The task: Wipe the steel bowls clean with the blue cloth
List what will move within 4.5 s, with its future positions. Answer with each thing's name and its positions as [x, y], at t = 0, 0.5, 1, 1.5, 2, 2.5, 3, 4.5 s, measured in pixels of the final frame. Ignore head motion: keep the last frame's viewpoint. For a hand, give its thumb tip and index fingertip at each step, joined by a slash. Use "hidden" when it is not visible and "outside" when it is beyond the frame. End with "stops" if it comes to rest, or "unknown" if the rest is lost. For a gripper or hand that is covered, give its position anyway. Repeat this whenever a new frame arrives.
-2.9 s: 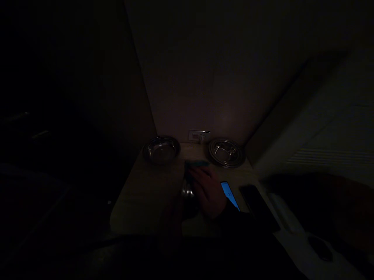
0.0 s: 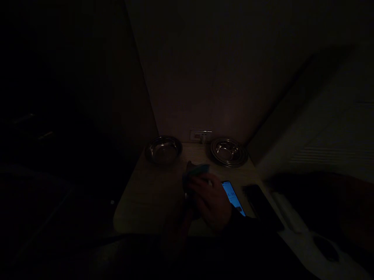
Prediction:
blue cloth: [195, 175] [199, 190] [197, 183] [194, 185] [195, 176] [204, 196] [197, 177] [190, 183]
left hand: [186, 203]/[187, 194] [180, 196]/[179, 191] [178, 203]/[178, 198] [181, 204]/[181, 195] [184, 204]/[182, 195] [178, 201]/[175, 194] [186, 207]/[185, 198] [184, 207]/[184, 202]
right hand: [194, 199]/[183, 187] [202, 188]/[195, 177] [201, 194]/[193, 180] [197, 196]/[187, 183] [200, 186]/[192, 176] [210, 184]/[202, 182] [195, 198]/[185, 185] [187, 203]/[176, 189]

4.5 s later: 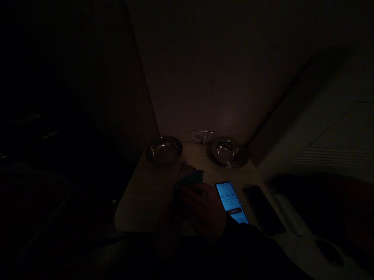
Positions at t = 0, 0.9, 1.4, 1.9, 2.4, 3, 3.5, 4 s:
steel bowl: [185, 192] [180, 193] [178, 193] [180, 196] [180, 194] [178, 192] [176, 192] [174, 193]
blue cloth: [189, 182] [195, 191] [182, 180] [182, 183] [184, 179] [182, 169] [192, 190] [194, 194]
left hand: [183, 205]/[183, 200] [175, 209]/[174, 202] [173, 207]/[173, 204] [176, 205]/[176, 197] [175, 202]/[175, 196] [172, 201]/[173, 196] [165, 198]/[167, 198] [168, 190]/[172, 194]
right hand: [186, 201]/[175, 187] [199, 191]/[192, 183] [186, 199]/[175, 184] [181, 204]/[171, 193] [183, 198]/[174, 187] [181, 196]/[172, 183] [198, 178]/[191, 171] [204, 189]/[196, 180]

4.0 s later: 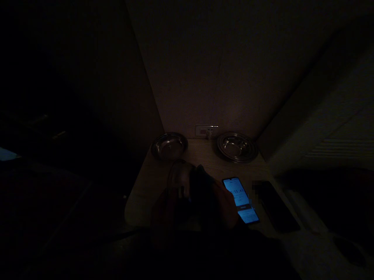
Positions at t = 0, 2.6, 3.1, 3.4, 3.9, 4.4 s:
steel bowl: [182, 188] [183, 188] [185, 187] [190, 188] [193, 191] [192, 194]
blue cloth: [202, 189] [198, 173] [198, 176] [201, 174] [197, 174] [196, 177]
left hand: [175, 185]/[179, 190] [179, 193]/[181, 189] [185, 198]/[186, 193] [190, 200]/[191, 197] [194, 201]/[195, 197] [193, 201]/[194, 199]
right hand: [212, 184]/[204, 175] [197, 190]/[192, 173] [200, 193]/[193, 175] [206, 186]/[198, 170] [202, 191]/[191, 177] [196, 195]/[184, 182]

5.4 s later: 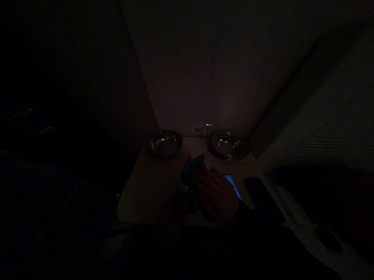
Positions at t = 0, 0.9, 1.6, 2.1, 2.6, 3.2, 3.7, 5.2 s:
steel bowl: [188, 187] [180, 188] [183, 186] [191, 187] [189, 188] [186, 187] [184, 186] [183, 186]
blue cloth: [194, 167] [194, 180] [188, 172] [192, 164] [190, 171] [185, 170] stops
left hand: [189, 194]/[191, 192] [172, 198]/[173, 193] [181, 197]/[182, 189] [192, 202]/[191, 198] [183, 193]/[183, 189] unknown
right hand: [197, 191]/[188, 180] [202, 171]/[193, 165] [187, 206]/[177, 192] [194, 175]/[185, 166] [190, 206]/[179, 190] [187, 200]/[176, 187] [189, 197]/[178, 184] [186, 195]/[177, 181]

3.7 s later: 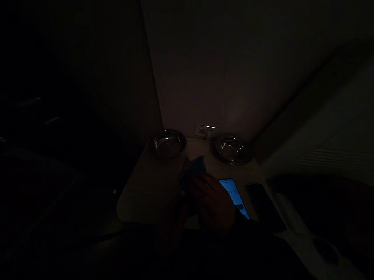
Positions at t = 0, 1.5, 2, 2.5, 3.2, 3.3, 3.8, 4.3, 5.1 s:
steel bowl: [189, 189] [188, 189] [187, 191] [185, 191] [181, 190] [181, 191] [181, 188] [180, 188] [178, 190]
blue cloth: [193, 170] [193, 171] [192, 176] [191, 174] [185, 166] [186, 167] [186, 181] [192, 174] [194, 185]
right hand: [195, 201]/[185, 187] [193, 199]/[184, 184] [191, 204]/[181, 190] [194, 204]/[183, 187] [190, 183]/[178, 172] [190, 183]/[179, 170] [187, 215]/[177, 200] [193, 204]/[182, 189] [200, 183]/[191, 172]

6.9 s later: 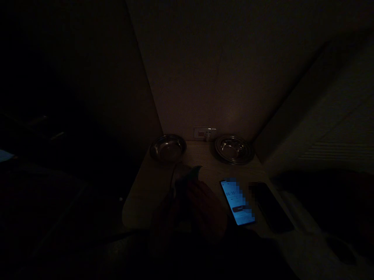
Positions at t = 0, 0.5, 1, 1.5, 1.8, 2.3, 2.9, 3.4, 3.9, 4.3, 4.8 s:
steel bowl: [182, 192] [190, 195] [186, 197] [183, 196] [178, 198] [178, 192] [176, 194] [177, 195] [180, 194] [181, 195] [183, 197]
blue cloth: [187, 180] [193, 170] [190, 173] [198, 189] [197, 194] [185, 195] [189, 177] [185, 179] [184, 174] [188, 172] [186, 175]
left hand: [178, 200]/[178, 193] [188, 208]/[189, 203] [186, 208]/[186, 200] [173, 204]/[170, 197] [165, 196]/[170, 194] [166, 191]/[170, 187] [168, 196]/[170, 191] [174, 201]/[173, 191] [173, 203]/[173, 195] [177, 203]/[177, 197] [178, 206]/[176, 196]
right hand: [192, 206]/[182, 190] [195, 188]/[186, 177] [191, 196]/[181, 183] [202, 174]/[193, 168] [207, 181]/[196, 176] [185, 222]/[177, 203] [189, 194]/[185, 177] [188, 200]/[180, 183] [187, 198]/[176, 184] [193, 191]/[183, 178] [191, 200]/[180, 186]

